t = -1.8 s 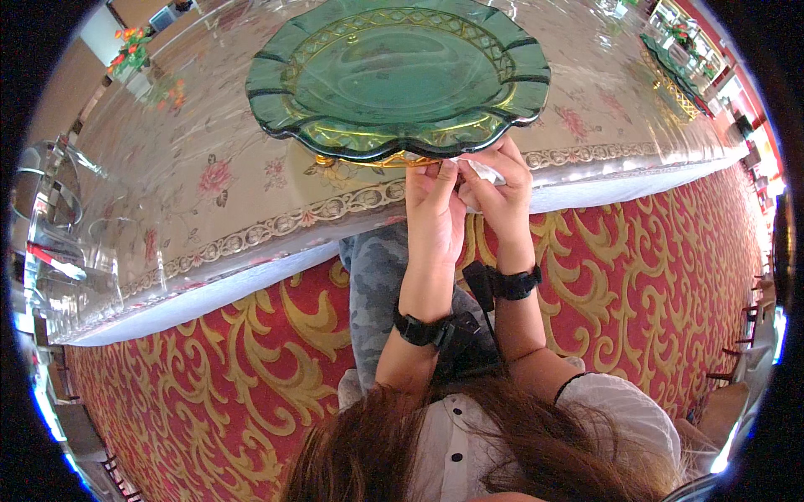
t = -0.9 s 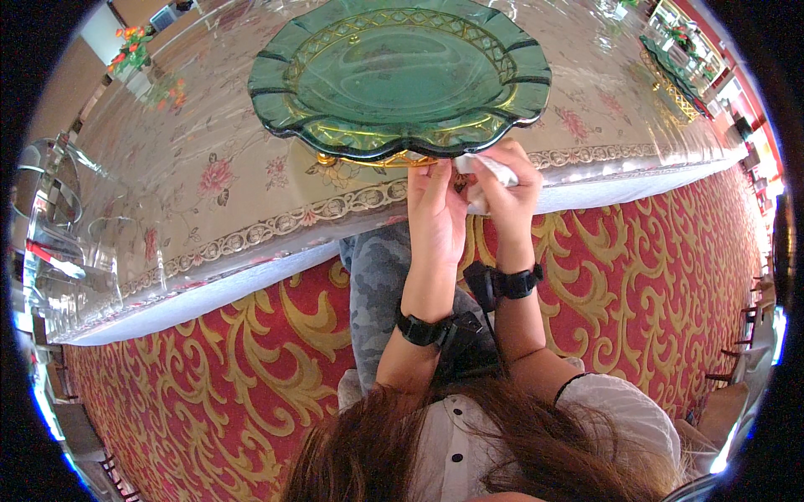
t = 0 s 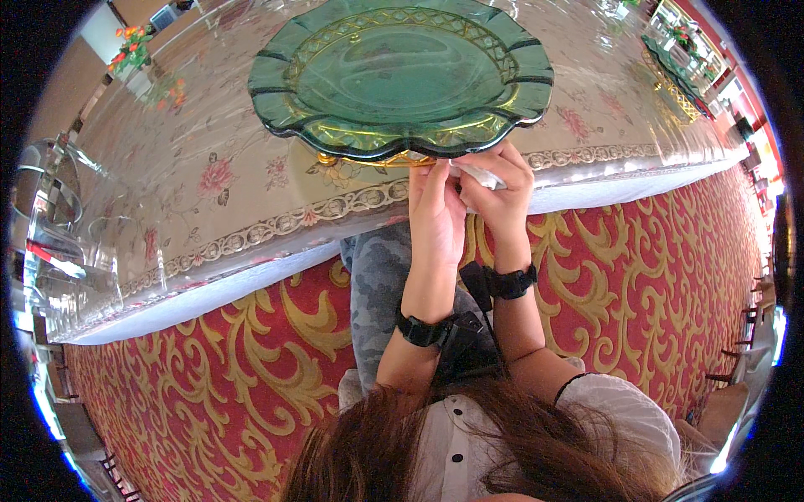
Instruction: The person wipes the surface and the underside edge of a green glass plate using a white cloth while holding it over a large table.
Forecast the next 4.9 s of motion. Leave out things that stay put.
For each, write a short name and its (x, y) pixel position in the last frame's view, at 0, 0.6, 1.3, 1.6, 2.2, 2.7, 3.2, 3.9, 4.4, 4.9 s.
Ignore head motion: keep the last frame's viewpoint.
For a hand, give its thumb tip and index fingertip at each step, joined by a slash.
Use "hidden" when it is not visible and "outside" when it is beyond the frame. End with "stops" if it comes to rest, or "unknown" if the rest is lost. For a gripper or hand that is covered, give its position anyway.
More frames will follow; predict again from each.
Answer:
left hand: (439, 158)/(438, 138) (422, 157)/(437, 139) (419, 159)/(438, 138) (419, 158)/(439, 140) (418, 159)/(437, 139) (420, 160)/(440, 142) (424, 159)/(440, 137) stops

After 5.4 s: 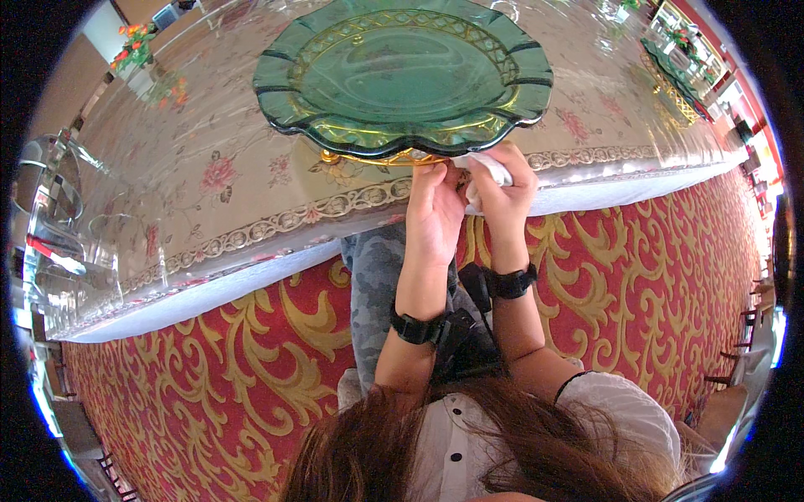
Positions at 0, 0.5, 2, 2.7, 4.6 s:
right hand: (473, 164)/(475, 149) (466, 174)/(461, 155) (464, 174)/(459, 156) (486, 170)/(481, 156) (478, 161)/(482, 145)

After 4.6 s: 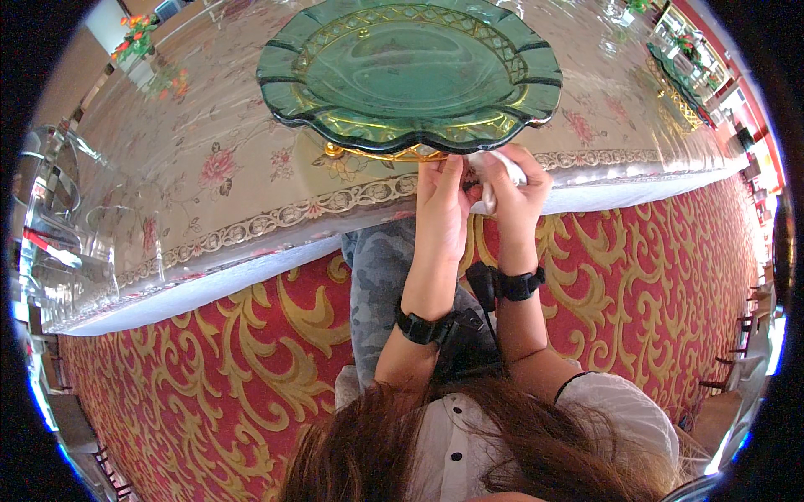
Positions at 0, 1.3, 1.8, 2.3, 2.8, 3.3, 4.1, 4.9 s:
white cloth: (500, 169) (492, 172) (490, 176) (485, 174) (526, 163) (517, 168) (503, 173) (497, 175)
left hand: (453, 153)/(457, 139) (448, 151)/(452, 136) (448, 152)/(455, 137) (436, 153)/(448, 132) (445, 162)/(445, 141) (440, 169)/(445, 143) (435, 175)/(450, 137) (433, 176)/(453, 137)
right hand: (485, 159)/(488, 143) (469, 164)/(472, 149) (471, 174)/(469, 158) (471, 170)/(467, 151) (515, 153)/(519, 137) (500, 160)/(505, 136) (485, 169)/(485, 151) (476, 168)/(479, 153)

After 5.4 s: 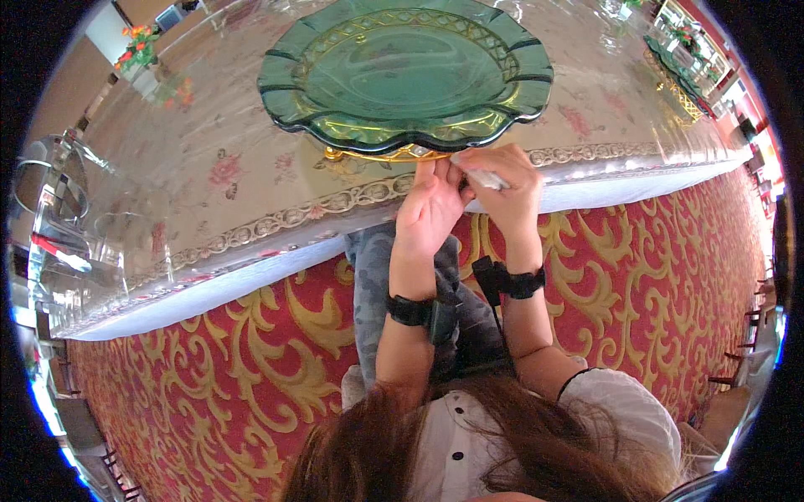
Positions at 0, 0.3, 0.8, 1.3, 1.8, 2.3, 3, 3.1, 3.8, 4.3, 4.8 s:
white cloth: (486, 178) (486, 176) (515, 169) (510, 167) (511, 171) (524, 171) (511, 166) (511, 164) (511, 161) (501, 168) (520, 166)
right hand: (472, 175)/(467, 161) (472, 172)/(468, 159) (500, 162)/(499, 149) (493, 163)/(491, 150) (491, 165)/(491, 153) (503, 158)/(508, 146) (495, 156)/(496, 146) (497, 155)/(498, 145) (495, 149)/(501, 137) (487, 160)/(488, 143) (504, 152)/(509, 132)

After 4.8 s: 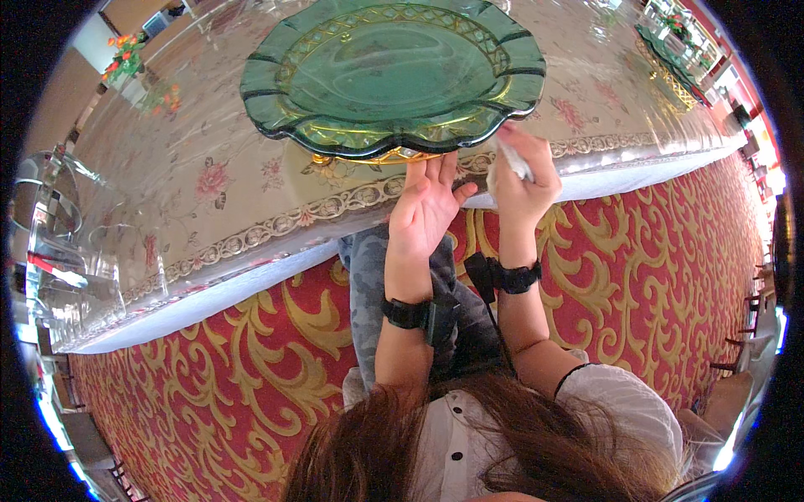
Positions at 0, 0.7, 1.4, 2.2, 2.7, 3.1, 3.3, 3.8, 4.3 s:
white cloth: (514, 162) (494, 165) (482, 171) (480, 176) (460, 193) (462, 186) (458, 193) (475, 184) (477, 165)
right hand: (496, 148)/(501, 128) (479, 164)/(475, 135) (466, 170)/(458, 144) (461, 170)/(456, 147) (446, 186)/(433, 171) (447, 184)/(434, 166) (445, 186)/(427, 171) (462, 179)/(449, 161) (467, 160)/(464, 141)

